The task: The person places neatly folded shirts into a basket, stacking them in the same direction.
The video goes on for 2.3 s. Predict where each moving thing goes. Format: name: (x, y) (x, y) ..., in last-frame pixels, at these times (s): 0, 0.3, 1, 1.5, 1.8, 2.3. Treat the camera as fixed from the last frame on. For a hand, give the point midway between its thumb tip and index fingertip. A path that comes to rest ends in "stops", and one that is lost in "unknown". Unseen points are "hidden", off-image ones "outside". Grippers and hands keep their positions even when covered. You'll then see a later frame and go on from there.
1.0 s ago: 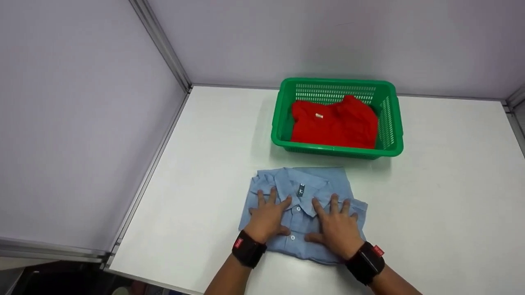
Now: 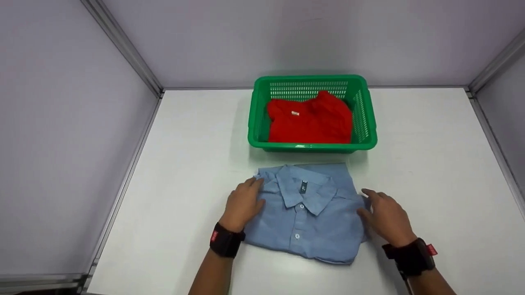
folded light blue collared shirt: (304, 213) (304, 213) (303, 204) (302, 208) (304, 208) (307, 196)
left hand: (265, 190) (263, 189) (263, 183) (268, 183) (269, 178) (265, 167)
right hand: (359, 198) (359, 183) (348, 177) (343, 190) (340, 193) (348, 183)

